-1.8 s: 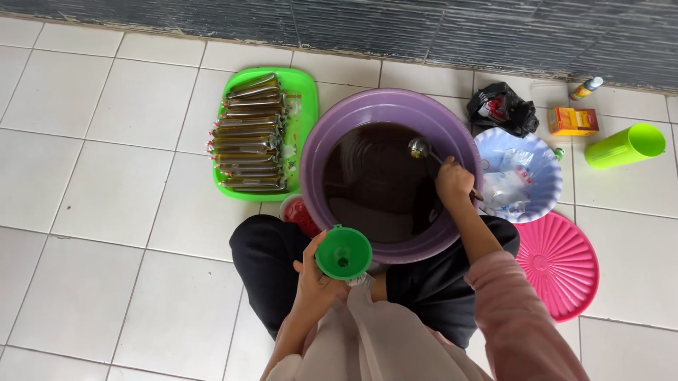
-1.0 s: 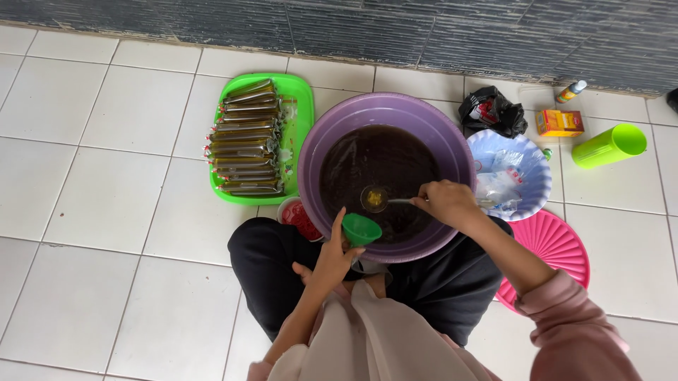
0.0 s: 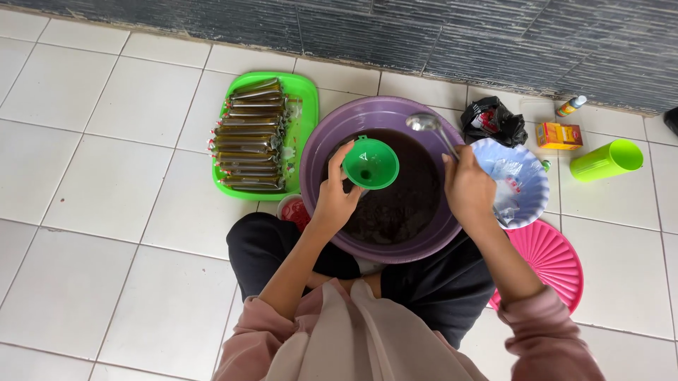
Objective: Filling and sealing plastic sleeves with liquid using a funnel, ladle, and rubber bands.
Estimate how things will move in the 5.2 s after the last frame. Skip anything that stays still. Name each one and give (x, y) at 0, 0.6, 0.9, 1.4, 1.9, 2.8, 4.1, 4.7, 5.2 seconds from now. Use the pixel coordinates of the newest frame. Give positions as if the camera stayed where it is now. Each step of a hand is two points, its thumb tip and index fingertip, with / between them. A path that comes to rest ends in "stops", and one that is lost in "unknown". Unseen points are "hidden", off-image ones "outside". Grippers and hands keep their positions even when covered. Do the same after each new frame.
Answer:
green plastic funnel: (370, 164) (371, 165) (365, 168) (374, 169) (395, 172) (384, 160) (379, 174) (373, 171) (383, 177)
metal ladle: (438, 132) (408, 203) (410, 198) (445, 158) (421, 168) (436, 133) (406, 207) (448, 158) (427, 164)
clear plastic sleeve: (360, 194) (363, 201) (359, 198) (369, 201) (388, 198) (378, 191) hidden hidden hidden
left hand: (368, 181)/(350, 142) (365, 179)/(351, 141) (363, 183)/(347, 144) (372, 187)/(356, 148) (393, 187)/(379, 139) (383, 180)/(363, 134) (377, 187)/(354, 144) (371, 186)/(350, 146) (384, 191)/(352, 143)
right hand: (446, 158)/(457, 153) (418, 201)/(423, 207) (420, 195)/(423, 202) (467, 157)/(470, 161) (447, 173)/(452, 171) (451, 153)/(457, 149) (416, 207)/(417, 206) (469, 162)/(466, 159) (459, 168)/(454, 168)

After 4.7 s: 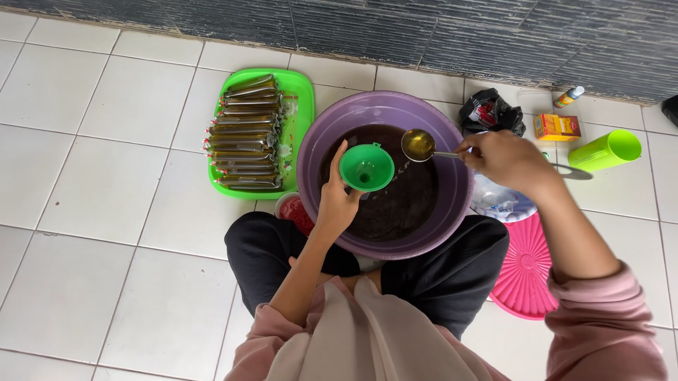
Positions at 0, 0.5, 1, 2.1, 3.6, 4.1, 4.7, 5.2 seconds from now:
green plastic funnel: (367, 168) (377, 174) (378, 172) (366, 167) (375, 177) (376, 175) (398, 175) (558, 198)
metal ladle: (442, 153) (421, 162) (418, 157) (408, 201) (420, 191) (424, 239) (485, 251) (532, 261)
left hand: (365, 184)/(343, 144) (378, 188)/(345, 140) (375, 187)/(344, 134) (360, 184)/(334, 141) (366, 190)/(340, 149) (366, 185)/(349, 146) (380, 184)/(380, 145) (533, 198)/(553, 146)
right hand: (464, 157)/(460, 154) (453, 164)/(448, 164) (443, 164)/(443, 157) (421, 205)/(418, 205) (438, 199)/(434, 199) (400, 207)/(395, 194) (416, 200)/(414, 195) (518, 281)/(522, 275)

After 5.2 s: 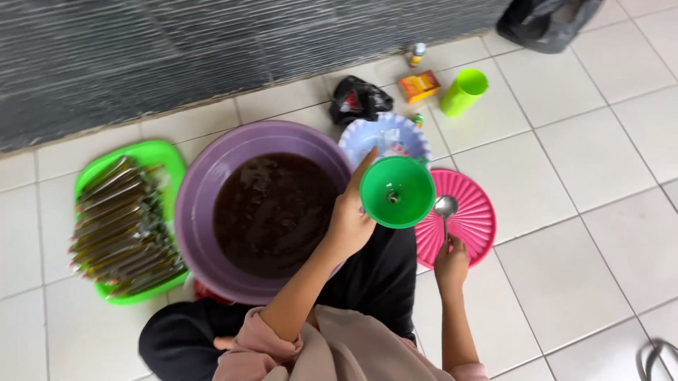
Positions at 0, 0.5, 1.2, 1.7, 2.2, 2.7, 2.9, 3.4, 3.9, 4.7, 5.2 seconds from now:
green plastic funnel: (397, 192) (479, 202) (476, 219) (443, 250) stops
metal ladle: (446, 222) (433, 260) stops
clear plastic sleeve: hidden hidden (466, 219) (460, 207) (331, 203) (208, 264) (191, 269) (226, 273) (240, 251) (259, 283) (257, 273)
left hand: (385, 195)/(369, 146) (464, 205)/(469, 161) (473, 217)/(477, 182) (462, 201)/(455, 175) (359, 180)/(355, 152) (215, 234)/(220, 209) (200, 241)/(206, 224) (222, 243)/(221, 241) (228, 239)/(222, 242) (234, 241)/(240, 255) (232, 236)/(240, 249)
right hand: (446, 242)/(449, 235) (465, 246)/(481, 237) (474, 232)/(483, 233) (471, 224)/(478, 214) (352, 181)/(350, 171) (203, 226)/(201, 217) (191, 237)/(187, 226) (221, 212)/(219, 215) (255, 241)/(246, 228) (268, 229)/(248, 256) (268, 229)/(246, 250)

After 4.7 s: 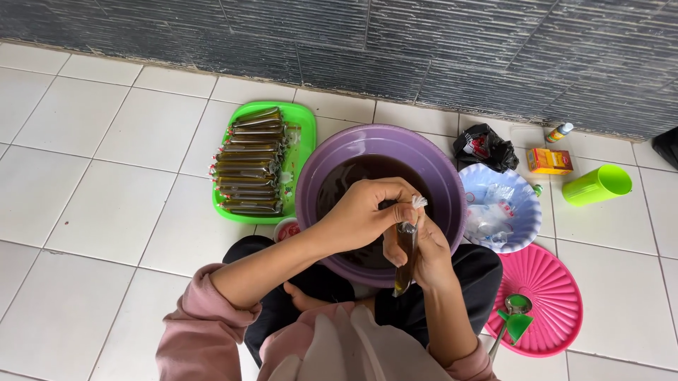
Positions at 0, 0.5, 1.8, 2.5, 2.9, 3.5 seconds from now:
clear plastic sleeve: (406, 252) (401, 244) (251, 236) (253, 250) (259, 251) (377, 265)
red rubber band: hidden hidden hidden hidden (275, 229) (379, 212)
left hand: (423, 207)/(413, 220) (419, 202)/(410, 216) (244, 210)/(249, 216) (248, 228)/(251, 234) (253, 225)/(258, 229) (375, 220)/(379, 232)
right hand: (423, 214)/(392, 227) (417, 215)/(387, 223) (299, 251)/(295, 242) (285, 234)/(289, 235) (277, 220)/(282, 221) (398, 207)/(392, 212)

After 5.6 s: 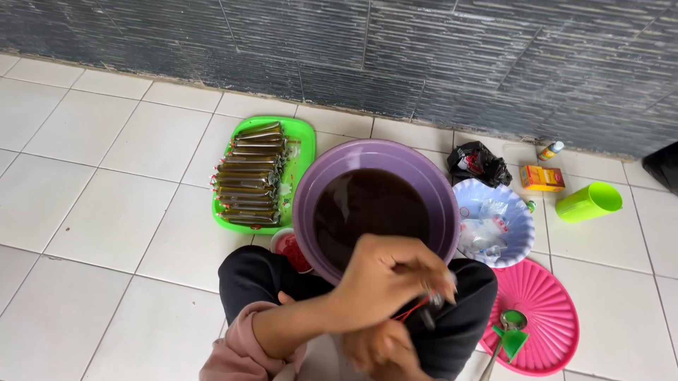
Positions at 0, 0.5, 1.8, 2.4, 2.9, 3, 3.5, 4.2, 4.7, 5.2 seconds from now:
clear plastic sleeve: (429, 310) (431, 269) (394, 241) (412, 262) (410, 259) (401, 256) (396, 256) (400, 269) (400, 229) (391, 215)
red rubber band: (411, 309) hidden (400, 242) hidden hidden hidden hidden hidden (394, 237) (423, 236)
left hand: (450, 278)/(448, 279) (430, 256)/(433, 261) (373, 225)/(377, 237) (416, 244)/(406, 250) (406, 249)/(398, 246) (400, 248)/(400, 243) (409, 252)/(409, 249) (414, 258)/(407, 246) (396, 216)/(395, 218) (421, 242)/(432, 248)
right hand: (417, 340)/(403, 350) (411, 287)/(411, 270) (437, 249)/(418, 235) (392, 256)/(391, 266) (408, 253)/(412, 260) (407, 252)/(410, 253) (416, 253)/(413, 244) (417, 248)/(412, 241) (410, 252)/(409, 254) (427, 211)/(438, 182)

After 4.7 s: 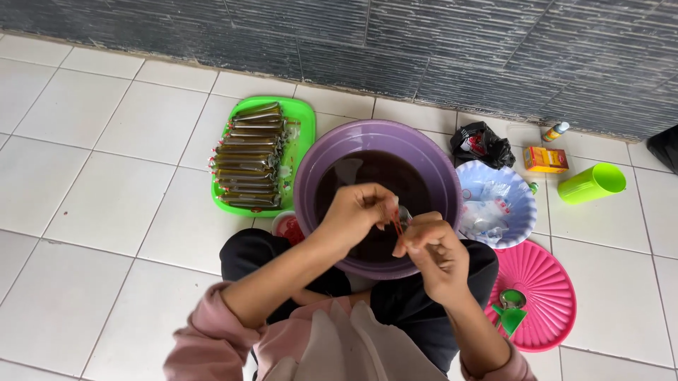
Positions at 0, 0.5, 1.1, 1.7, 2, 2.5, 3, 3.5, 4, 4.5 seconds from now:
clear plastic sleeve: (403, 216) (394, 202) (413, 222) (402, 221) (403, 244) (395, 293) (395, 255) (377, 261) (383, 246) (383, 275)
red rubber band: (397, 224) (427, 223) (422, 211) (407, 211) (405, 214) (411, 255) (412, 239) (394, 230) (393, 234) (385, 256)
left hand: (399, 203)/(397, 205) (427, 229)/(438, 236) (403, 215)/(402, 201) (396, 214)/(405, 208) (401, 216)/(408, 219) (399, 235)/(396, 248) (391, 235)/(401, 246) (390, 223)/(377, 224) (387, 220)/(379, 218) (383, 238)/(388, 245)
right hand: (413, 239)/(413, 241) (431, 197)/(442, 167) (409, 212)/(437, 201) (441, 230)/(430, 197) (445, 246)/(422, 204) (448, 239)/(437, 259) (440, 230)/(429, 193) (405, 238)/(429, 204) (410, 235)/(407, 223) (399, 251)/(398, 251)

